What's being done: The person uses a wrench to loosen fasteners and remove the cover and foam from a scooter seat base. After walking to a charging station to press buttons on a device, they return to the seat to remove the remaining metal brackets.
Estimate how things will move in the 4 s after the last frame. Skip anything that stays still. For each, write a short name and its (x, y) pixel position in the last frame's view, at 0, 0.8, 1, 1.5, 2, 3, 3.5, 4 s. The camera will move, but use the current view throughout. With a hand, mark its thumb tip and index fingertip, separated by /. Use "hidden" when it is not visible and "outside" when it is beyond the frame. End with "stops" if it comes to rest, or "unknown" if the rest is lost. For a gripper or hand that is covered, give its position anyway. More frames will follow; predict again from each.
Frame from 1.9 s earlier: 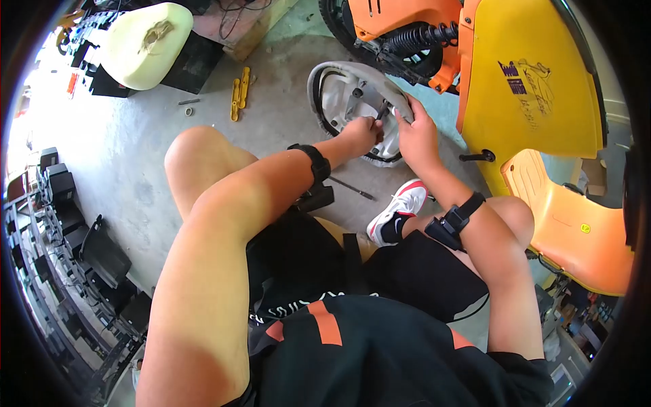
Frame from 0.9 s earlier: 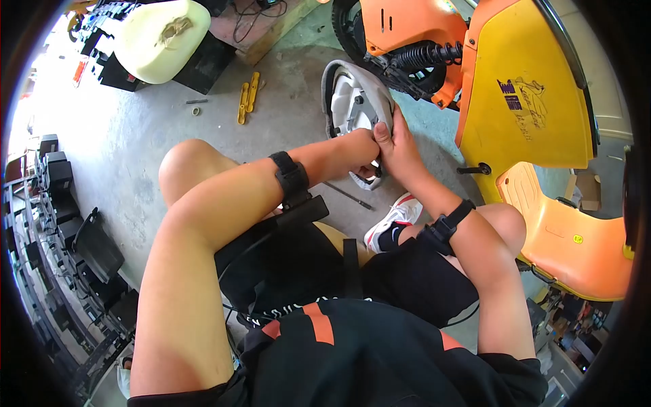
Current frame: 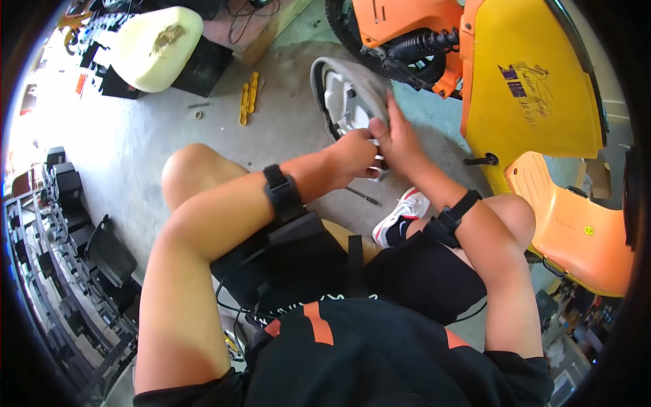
grey-covered scooter seat with white base: (353, 110) (351, 115) (352, 112) (351, 112) (373, 109) (351, 111) (369, 112) (380, 126)
black L-shaped socket wrench: (375, 165) (390, 136) (389, 134) hidden hidden (372, 122) (390, 142) (403, 157)
left hand: (374, 151)/(384, 152) (404, 150)/(400, 173) (403, 165)/(396, 176) (370, 163)/(377, 168) (372, 153)/(377, 154) (362, 134)/(373, 125) (389, 163)/(397, 153) (403, 156)/(405, 163)
right hand: (368, 123)/(387, 98) (389, 134)/(403, 101) (388, 133)/(401, 100) (384, 140)/(384, 105) (366, 157)/(404, 108) (377, 138)/(387, 92) (399, 118)/(396, 101) (406, 113)/(414, 99)

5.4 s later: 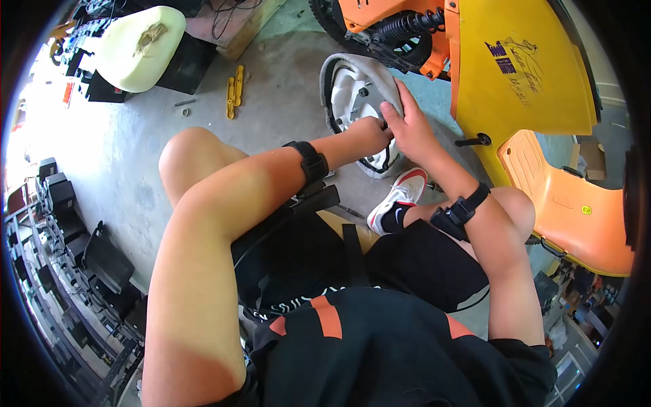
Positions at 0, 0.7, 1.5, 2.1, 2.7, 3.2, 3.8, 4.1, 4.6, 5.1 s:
black L-shaped socket wrench: (387, 146) (389, 140) (388, 135) (377, 136) (376, 103) (382, 97) (370, 102) (374, 110) (386, 139) (387, 144)
left hand: (388, 135)/(382, 135) (396, 131)/(387, 130) (392, 121)/(386, 118) (387, 112)/(384, 121) (374, 110)/(375, 107) (363, 100)/(367, 98) (366, 108)/(366, 104) (377, 110)/(374, 119) (391, 112)/(398, 132) (398, 123)/(394, 138)
right hand: (383, 106)/(395, 82) (390, 102)/(395, 80) (397, 99)/(397, 79) (411, 91)/(408, 76) (399, 101)/(399, 80) (396, 103)/(396, 80) (397, 103)/(396, 82) (398, 104)/(397, 82) (399, 101)/(397, 79) (387, 101)/(387, 83)

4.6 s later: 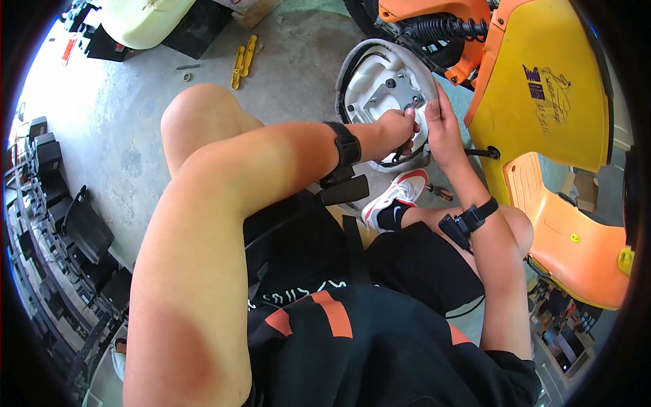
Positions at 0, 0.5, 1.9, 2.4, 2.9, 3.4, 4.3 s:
black L-shaped socket wrench: (404, 135) (404, 141) (393, 111) (398, 103) (397, 96) (400, 95) (391, 100)
left hand: (414, 109)/(417, 131) (420, 122)/(412, 136) (400, 114)/(391, 121) (390, 107)/(390, 105) (378, 94)/(378, 94) (377, 91)/(377, 84) (390, 98)/(374, 101)
right hand: (433, 101)/(430, 78) (421, 99)/(419, 79) (429, 99)/(427, 79) (422, 100)/(425, 74) (427, 114)/(419, 72) (429, 118)/(420, 74) unknown

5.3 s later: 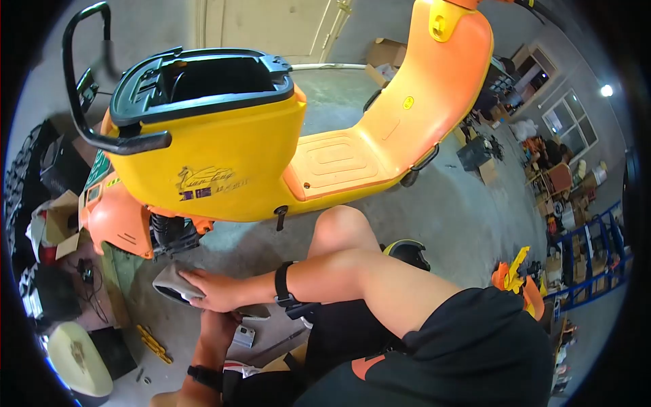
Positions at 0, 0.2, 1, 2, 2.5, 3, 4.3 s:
grey-covered scooter seat with white base: (195, 291) (198, 298) (180, 303) (199, 308) (184, 297) (169, 309) (205, 283)
left hand: (221, 295)/(230, 288) (220, 296)/(229, 294) (206, 294)/(210, 298) (219, 292)/(222, 295) (233, 295)/(225, 288) (197, 313)/(193, 300) (233, 276)/(234, 271)
right hand: (193, 302)/(183, 270) (191, 302)/(182, 271) (203, 280)/(172, 269) (203, 285)/(181, 275) (196, 260)/(179, 245) (168, 276)/(148, 263) (192, 269)/(190, 248)

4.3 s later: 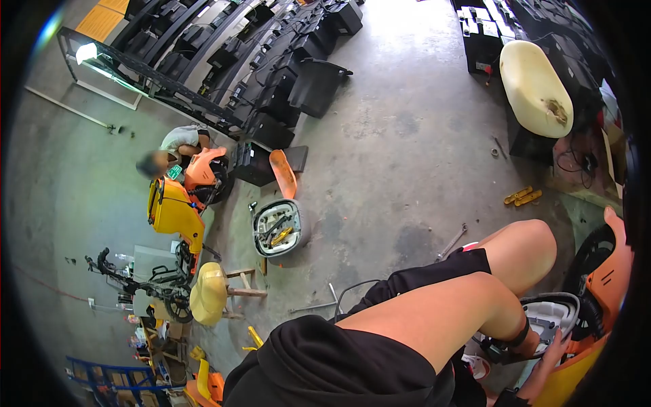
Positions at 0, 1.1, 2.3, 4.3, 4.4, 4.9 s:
grey-covered scooter seat with white base: (547, 323) (543, 319) (560, 307) hidden hidden hidden
left hand: (532, 347)/(532, 347) (547, 328)/(545, 334) (585, 287)/(575, 300) outside outside outside
right hand: (563, 328)/(569, 328) (555, 325)/(573, 314) (584, 312)/(586, 308) (533, 6)/(535, 13) outside outside

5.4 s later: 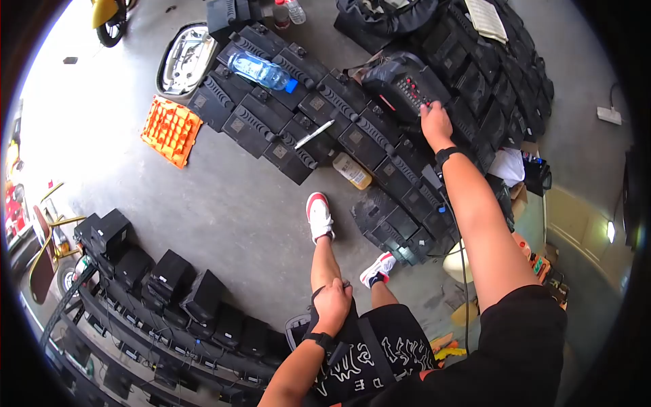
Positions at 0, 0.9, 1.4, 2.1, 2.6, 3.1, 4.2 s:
black L-shaped socket wrench: (344, 286) (340, 279) (339, 278) (338, 278) (310, 289) (280, 299) (513, 289)
left hand: (348, 286)/(340, 288) (343, 282)/(334, 285) (343, 280)/(334, 283) (341, 279)/(333, 283) (339, 278)/(330, 281) (292, 302)/(277, 300) (500, 297)/(496, 299)
right hand: (423, 107)/(433, 107) (428, 102)/(431, 103) (429, 103)/(430, 102) (427, 103)/(430, 101) (410, 192)/(412, 193) (467, 355)/(462, 353) (542, 388)/(543, 389)

